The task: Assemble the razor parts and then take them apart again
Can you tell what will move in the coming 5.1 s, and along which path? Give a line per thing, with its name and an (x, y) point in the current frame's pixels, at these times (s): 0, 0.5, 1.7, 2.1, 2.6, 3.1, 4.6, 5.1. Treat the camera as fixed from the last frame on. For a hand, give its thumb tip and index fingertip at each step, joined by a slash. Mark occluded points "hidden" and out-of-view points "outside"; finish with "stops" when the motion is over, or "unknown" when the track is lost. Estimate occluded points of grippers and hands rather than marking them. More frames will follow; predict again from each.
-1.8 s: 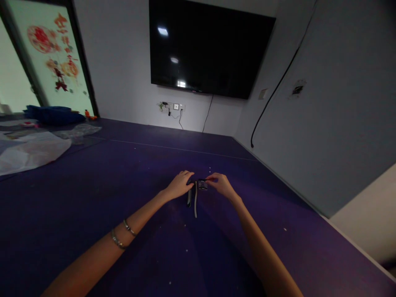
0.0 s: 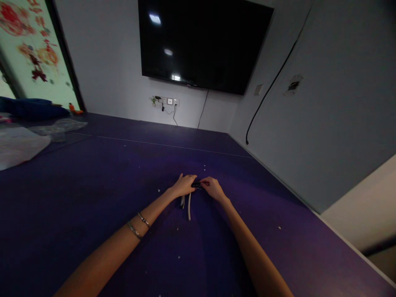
black and silver razor handle: (183, 201) (183, 201) (183, 201) (182, 187) (181, 189) (192, 187) (247, 208) (247, 208)
long curved white strip: (189, 205) (189, 205) (189, 205) (189, 205) (189, 205) (189, 205) (198, 194) (215, 198)
left hand: (195, 188)/(198, 177) (195, 188)/(198, 178) (188, 186)/(186, 183) (188, 197)/(183, 197) (185, 194)/(180, 197) (192, 194)/(190, 192) (198, 197)/(195, 199) (210, 203)/(202, 200)
right hand: (202, 184)/(199, 182) (203, 184)/(199, 182) (210, 183)/(209, 179) (210, 182)/(209, 180) (208, 183)/(207, 178) (193, 187)/(193, 185) (218, 191)/(219, 186) (215, 189)/(214, 188)

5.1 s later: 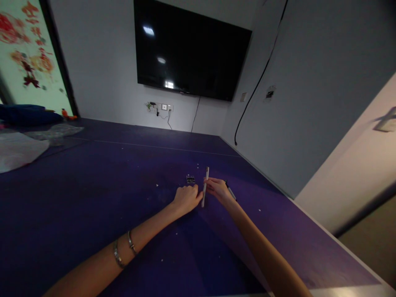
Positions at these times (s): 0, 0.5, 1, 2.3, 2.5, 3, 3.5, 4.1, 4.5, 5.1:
long curved white strip: (205, 187) (244, 191) (237, 193) stops
dark razor blade cartridge: (191, 180) (190, 179) (190, 179) (221, 184) (240, 185) (242, 189) stops
left hand: (201, 192)/(195, 192) (189, 183)/(187, 177) (190, 183)/(189, 175) (208, 190)/(208, 177) (198, 189)/(199, 180) (192, 190)/(195, 182) (176, 188)/(178, 181) (156, 185)/(157, 180) stops
right hand: (205, 181)/(204, 181) (240, 187)/(238, 189) (235, 189)/(234, 190) (225, 191)/(220, 180) (245, 190)/(238, 182) (247, 193)/(239, 186) (243, 190)/(238, 180) (205, 191)/(205, 185) stops

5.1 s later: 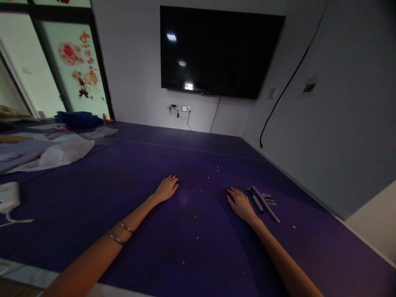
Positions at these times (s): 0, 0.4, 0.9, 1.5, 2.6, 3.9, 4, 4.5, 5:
black and silver razor handle: (256, 201) (256, 201) (256, 201) (256, 198) (216, 181) (190, 183) stops
long curved white strip: (265, 205) (265, 205) (265, 205) (265, 205) (265, 205) (265, 205) (265, 205) (266, 202) (226, 193)
left hand: (177, 185)/(179, 180) (176, 185)/(178, 180) (176, 184)/(178, 180) (176, 184)/(178, 180) (220, 185)/(217, 193) (195, 183)/(189, 187) (195, 185)/(188, 189) stops
right hand: (228, 197)/(227, 190) (228, 197)/(227, 190) (259, 195)/(253, 191) (259, 206)/(258, 207) (224, 198)/(218, 192) (266, 202)/(264, 204) (268, 201)/(268, 203) (264, 206)/(269, 211) (226, 196)/(228, 202)

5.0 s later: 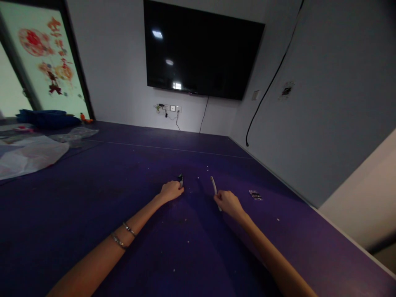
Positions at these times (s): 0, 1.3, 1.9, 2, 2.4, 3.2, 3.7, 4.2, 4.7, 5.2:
long curved white strip: (216, 193) (191, 188) stops
dark razor blade cartridge: (256, 195) hidden (256, 194) (256, 194) (252, 194) (201, 183) stops
left hand: (183, 189)/(179, 193) (178, 180)/(176, 188) (177, 180)/(175, 188) (178, 180)/(175, 188) (178, 180)/(175, 189) (177, 181)/(175, 189) (182, 185)/(177, 190) (184, 189)/(180, 192) (169, 178)/(168, 175) (164, 180)/(165, 175)
right hand: (216, 196)/(218, 201) (236, 189)/(236, 183) (261, 199)/(253, 188) (261, 200)/(251, 189) (256, 198)/(249, 186) (205, 189)/(199, 177) (203, 188)/(199, 175) (218, 186)/(216, 179) (223, 189)/(222, 184) (223, 189)/(222, 184)

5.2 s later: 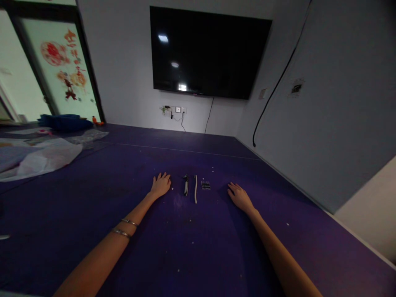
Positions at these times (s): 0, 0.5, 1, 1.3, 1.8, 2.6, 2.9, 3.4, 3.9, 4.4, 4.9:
black and silver razor handle: (186, 186) (186, 186) (186, 186) (186, 190) (184, 187) (179, 186) (179, 187) (180, 184) (188, 177) (190, 175) (193, 175)
left hand: (170, 180)/(170, 176) (169, 180)/(170, 176) (178, 180)/(179, 179) (191, 182)/(185, 180) (189, 178)/(187, 182) (180, 177)/(184, 182) (181, 179)/(182, 183) (182, 176)/(183, 181) (193, 172)/(193, 173) (195, 174)/(191, 172) (198, 176)/(194, 173)
right hand: (228, 190)/(227, 185) (229, 190)/(227, 185) (228, 190)/(227, 185) (228, 190)/(227, 185) (228, 190)/(227, 185) (229, 190)/(228, 185) (229, 190)/(228, 185) (229, 190)/(228, 185) (229, 190)/(228, 185) (229, 189)/(227, 185) (194, 187)/(198, 190)

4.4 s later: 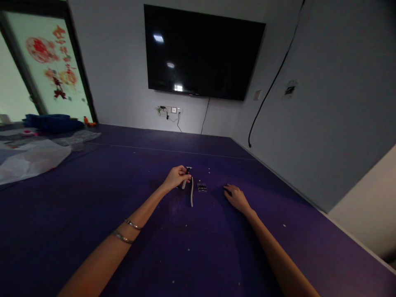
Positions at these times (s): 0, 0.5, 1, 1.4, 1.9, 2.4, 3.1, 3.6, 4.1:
long curved white strip: (192, 192) (192, 191) (198, 177) (208, 169) (205, 172) (203, 176) (204, 176) stops
left hand: (191, 176)/(187, 174) (194, 179)/(190, 176) (195, 181)/(190, 177) (196, 182)/(190, 179) (198, 184)/(192, 181) stops
right hand: (225, 191)/(224, 187) (190, 190)/(195, 193) (201, 181)/(202, 186) (217, 172)/(213, 169) (215, 175)/(212, 172) (214, 177)/(210, 177) (215, 179)/(212, 177) stops

